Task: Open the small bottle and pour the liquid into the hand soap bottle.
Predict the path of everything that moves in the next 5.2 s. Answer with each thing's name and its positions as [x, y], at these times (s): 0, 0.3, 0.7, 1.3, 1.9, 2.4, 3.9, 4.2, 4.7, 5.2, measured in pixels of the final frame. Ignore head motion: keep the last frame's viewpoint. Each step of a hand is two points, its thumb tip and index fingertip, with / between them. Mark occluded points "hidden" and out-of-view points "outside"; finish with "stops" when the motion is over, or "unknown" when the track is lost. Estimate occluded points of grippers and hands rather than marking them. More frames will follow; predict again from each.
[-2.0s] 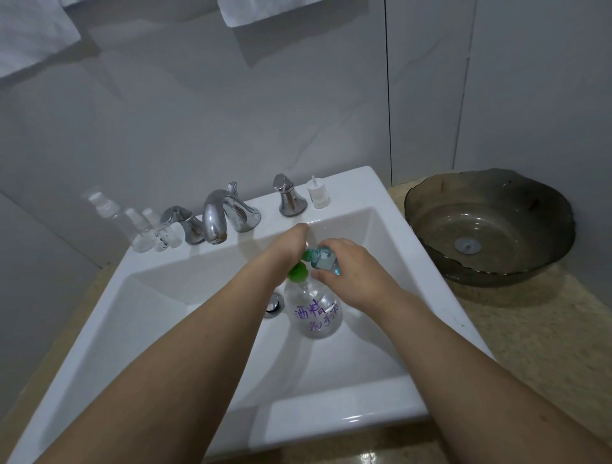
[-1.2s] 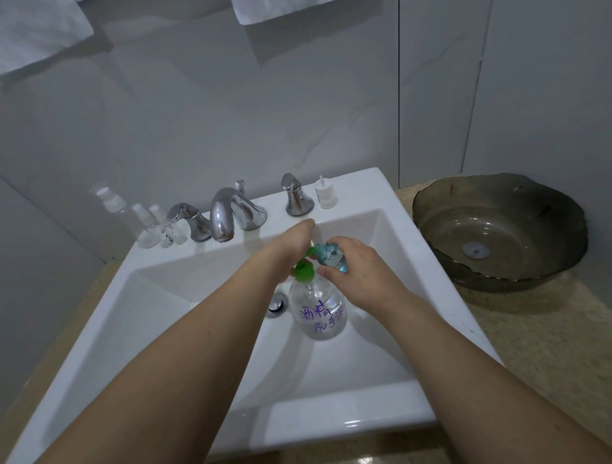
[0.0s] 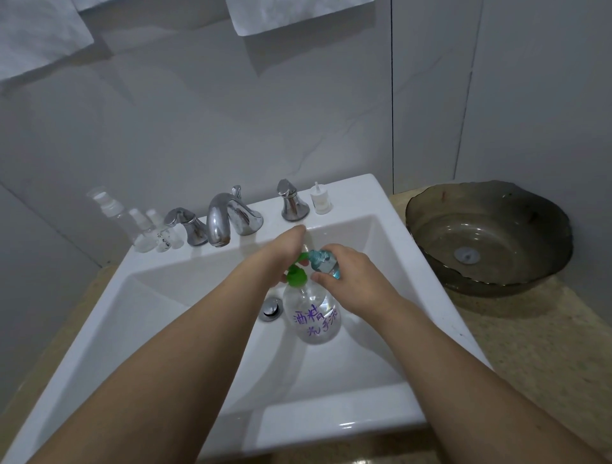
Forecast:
small blue-tinted bottle: [325, 262] [324, 261] [323, 264] [324, 262] [323, 265] [323, 264] [360, 231] [358, 231] [341, 252] [279, 324]
wide white pump cap: [320, 199] [320, 199] [320, 199] [320, 199] [320, 199] [320, 199] hidden hidden [323, 194] [244, 293]
left hand: [301, 228]/[309, 253] [307, 227]/[313, 253] [307, 230]/[313, 253] [306, 225]/[311, 250] [310, 231]/[314, 255] [302, 224]/[309, 251] [319, 175]/[318, 164] [310, 193]/[320, 182] [319, 186]/[319, 177] [238, 301]/[238, 288]
right hand: [312, 269]/[318, 250] [312, 270]/[319, 248] [311, 274]/[316, 252] [310, 269]/[318, 252] [311, 273]/[317, 253] [309, 271]/[317, 253] [346, 228]/[365, 217] [345, 228]/[365, 217] [321, 253]/[341, 236] [255, 332]/[280, 303]

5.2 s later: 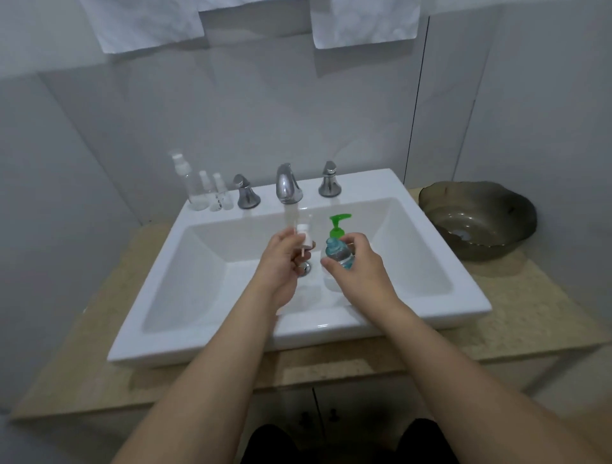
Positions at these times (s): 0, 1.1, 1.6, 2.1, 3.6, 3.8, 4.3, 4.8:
small blue-tinted bottle: [338, 253] [331, 261] [332, 263] [332, 264] [330, 265] [330, 265] [330, 258] [357, 257]
wide white pump cap: [304, 236] [295, 247] [310, 253] [315, 257] [311, 261] [311, 262] [308, 258] [342, 251]
left hand: [305, 238]/[303, 231] [298, 240]/[291, 241] [323, 245]/[307, 251] [315, 245]/[315, 249] [301, 242]/[308, 251] [307, 251]/[311, 259] [304, 242]/[309, 253] [346, 232]/[336, 246]
right hand: [323, 255]/[339, 239] [318, 268]/[327, 250] [319, 271]/[325, 253] [318, 272]/[328, 255] [316, 274]/[323, 257] [315, 275]/[322, 256] [311, 263]/[324, 245] [370, 236]/[352, 250]

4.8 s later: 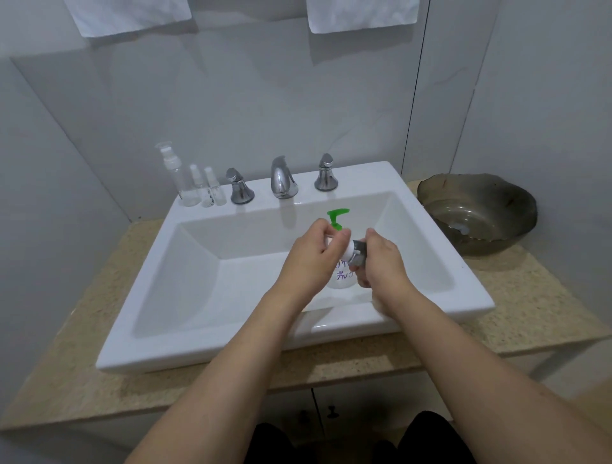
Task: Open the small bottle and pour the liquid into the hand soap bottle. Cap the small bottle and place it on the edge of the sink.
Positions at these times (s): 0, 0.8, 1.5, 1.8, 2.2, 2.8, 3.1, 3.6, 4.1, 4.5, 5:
small blue-tinted bottle: [357, 253] [361, 250] [368, 202] [360, 167] [347, 178] stops
wide white pump cap: [341, 248] [354, 237] [362, 177] [364, 145] [357, 149] [349, 154] stops
narrow white spray cap: [210, 176] [210, 176] [210, 176] [210, 176] [210, 176] [210, 176] [210, 176] [210, 176] [210, 176] [211, 189] [212, 205]
left hand: [346, 227]/[336, 242] [362, 243]/[355, 233] [365, 187]/[371, 174] [362, 146]/[368, 143] [350, 154]/[354, 157] [367, 173]/[372, 150] [307, 256]/[309, 242] [230, 240]/[226, 230] [204, 187]/[199, 168] [214, 177]/[206, 154] [217, 181]/[215, 176]
right hand: [371, 231]/[352, 246] [372, 237]/[357, 246] [395, 200]/[381, 208] [383, 182]/[396, 159] [363, 208]/[379, 172] [367, 203]/[377, 173] [360, 239]/[369, 210] [267, 266]/[266, 248] [232, 233]/[238, 218] [240, 241]/[249, 228] [242, 239]/[252, 231]

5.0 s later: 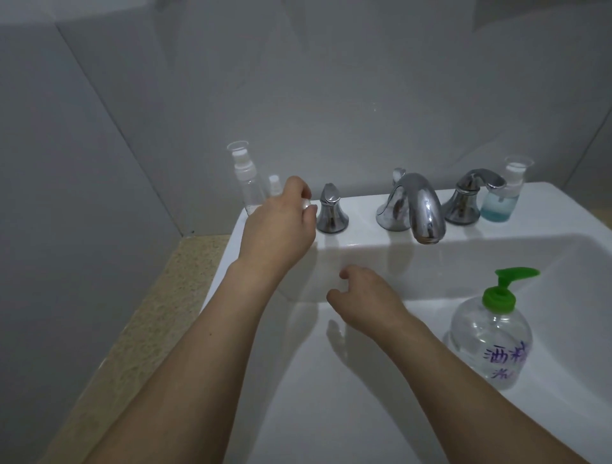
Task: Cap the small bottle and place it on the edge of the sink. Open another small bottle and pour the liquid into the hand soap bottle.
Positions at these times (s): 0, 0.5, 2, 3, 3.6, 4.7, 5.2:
slim clear mini spray bottle: [305, 205] [309, 283] [328, 304] [337, 305] [337, 299] [365, 315] [546, 314]
narrow white spray cap: [298, 237] [298, 265] [312, 292] [309, 294] [297, 228] stops
left hand: [311, 203]/[307, 195] [299, 255]/[300, 255] [317, 296]/[328, 267] [304, 280]/[292, 301] [300, 234]/[296, 236] [297, 288]/[296, 303] [482, 279]/[470, 305]
right hand: [333, 288]/[342, 272] [309, 295]/[311, 285] [336, 310]/[335, 300] [350, 311]/[345, 302] [343, 308]/[342, 301] [373, 329]/[374, 342] [582, 350]/[573, 351]

